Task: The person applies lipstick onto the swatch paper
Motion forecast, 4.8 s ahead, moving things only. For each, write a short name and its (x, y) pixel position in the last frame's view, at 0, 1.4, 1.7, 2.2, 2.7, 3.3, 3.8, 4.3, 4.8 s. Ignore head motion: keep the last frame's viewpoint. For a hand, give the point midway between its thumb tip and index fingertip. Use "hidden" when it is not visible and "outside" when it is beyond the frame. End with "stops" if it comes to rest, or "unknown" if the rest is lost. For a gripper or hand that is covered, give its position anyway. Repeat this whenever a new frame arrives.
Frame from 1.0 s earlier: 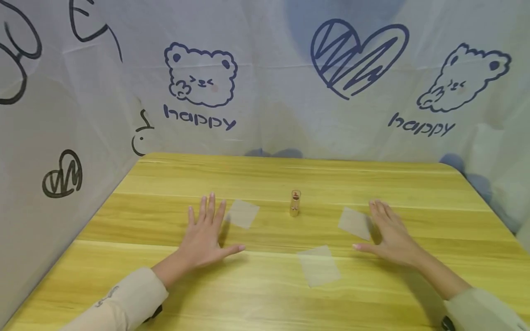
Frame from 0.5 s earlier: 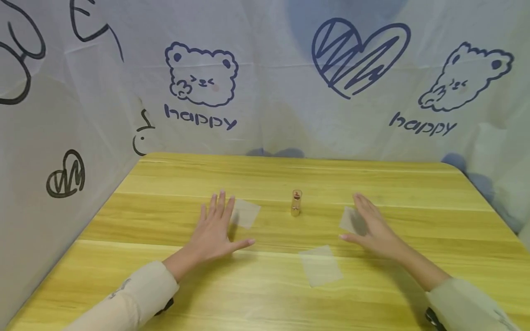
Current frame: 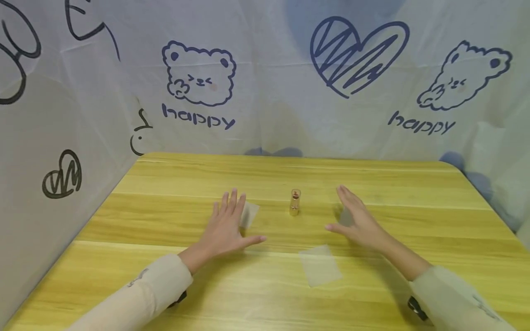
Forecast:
red lipstick in metallic tube: (295, 205) (295, 205) (295, 205) (295, 205) (293, 206) (294, 206) (295, 206) (293, 210) (288, 219)
clear lipstick cap: (296, 197) (296, 197) (296, 197) (296, 197) (295, 196) (298, 196) (302, 197) (302, 203) (302, 217)
left hand: (253, 212) (285, 209) (286, 209) (288, 208) (290, 208) (292, 208) (294, 208) (289, 211) (283, 220)
right hand: (326, 203) (299, 186) (296, 189) (291, 191) (290, 193) (291, 194) (298, 194) (299, 201) (300, 215)

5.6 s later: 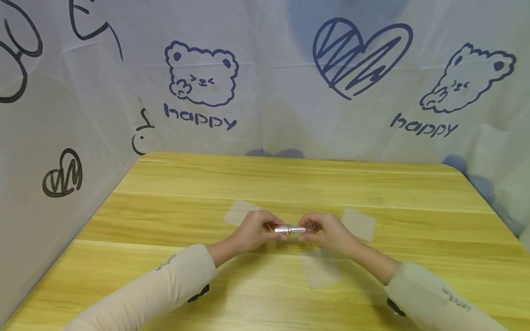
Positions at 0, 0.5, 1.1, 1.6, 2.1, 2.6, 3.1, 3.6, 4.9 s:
red lipstick in metallic tube: (287, 230) (286, 233) (285, 234) (279, 230) (275, 229) (272, 229) (272, 229) (273, 230) (278, 225)
clear lipstick cap: (302, 230) (302, 233) (302, 234) (309, 231) (310, 226) (308, 218) (307, 209) stops
left hand: (283, 229) (282, 232) (282, 234) (276, 230) (273, 228) (270, 229) (269, 230) (269, 230) (275, 228)
right hand: (297, 230) (297, 234) (299, 234) (302, 228) (305, 224) (307, 216) (305, 210) (304, 210) (312, 199)

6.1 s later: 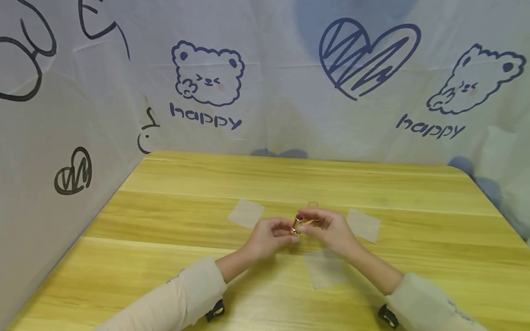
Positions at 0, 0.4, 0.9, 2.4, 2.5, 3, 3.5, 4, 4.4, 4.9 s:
left hand: (293, 230) (295, 233) (294, 235) (294, 239) stops
right hand: (296, 217) (294, 221) (293, 226) stops

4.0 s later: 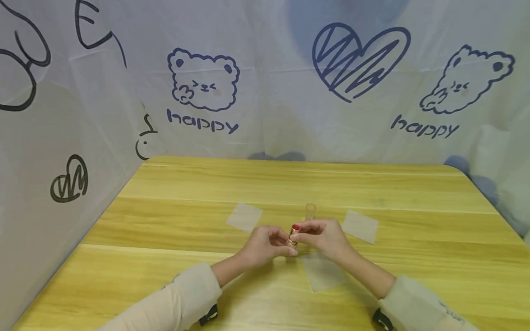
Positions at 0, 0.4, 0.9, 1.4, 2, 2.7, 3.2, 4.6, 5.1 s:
red lipstick in metallic tube: (293, 239) (293, 239) (294, 237) (294, 233) (277, 220) (239, 213) (232, 214) (225, 206) (229, 202)
left hand: (291, 244) (291, 244) (292, 242) (291, 238) (275, 225) (239, 218) (229, 219) (226, 205) (232, 202)
right hand: (290, 231) (290, 231) (291, 228) (290, 224) (280, 213) (267, 208) (256, 207) (251, 217) (251, 218)

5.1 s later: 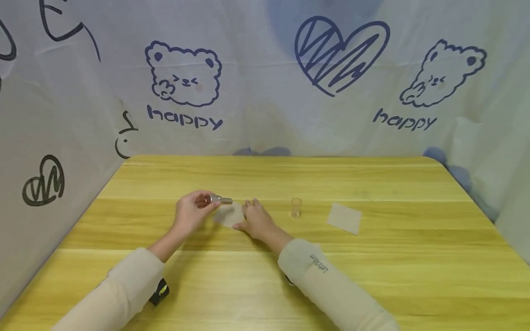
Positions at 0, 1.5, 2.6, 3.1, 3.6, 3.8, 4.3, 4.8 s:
left hand: (218, 198) (224, 190) (228, 196) (229, 197) (227, 198) (226, 199) (226, 202) (226, 204)

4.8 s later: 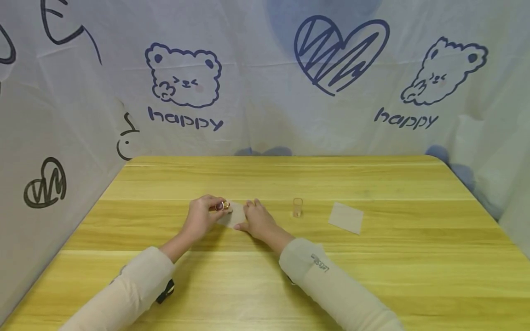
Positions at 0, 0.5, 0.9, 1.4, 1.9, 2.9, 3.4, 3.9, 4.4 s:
left hand: (227, 205) (227, 207) (227, 209) (227, 211) (228, 213) (229, 213) (223, 202) (218, 202) (216, 208)

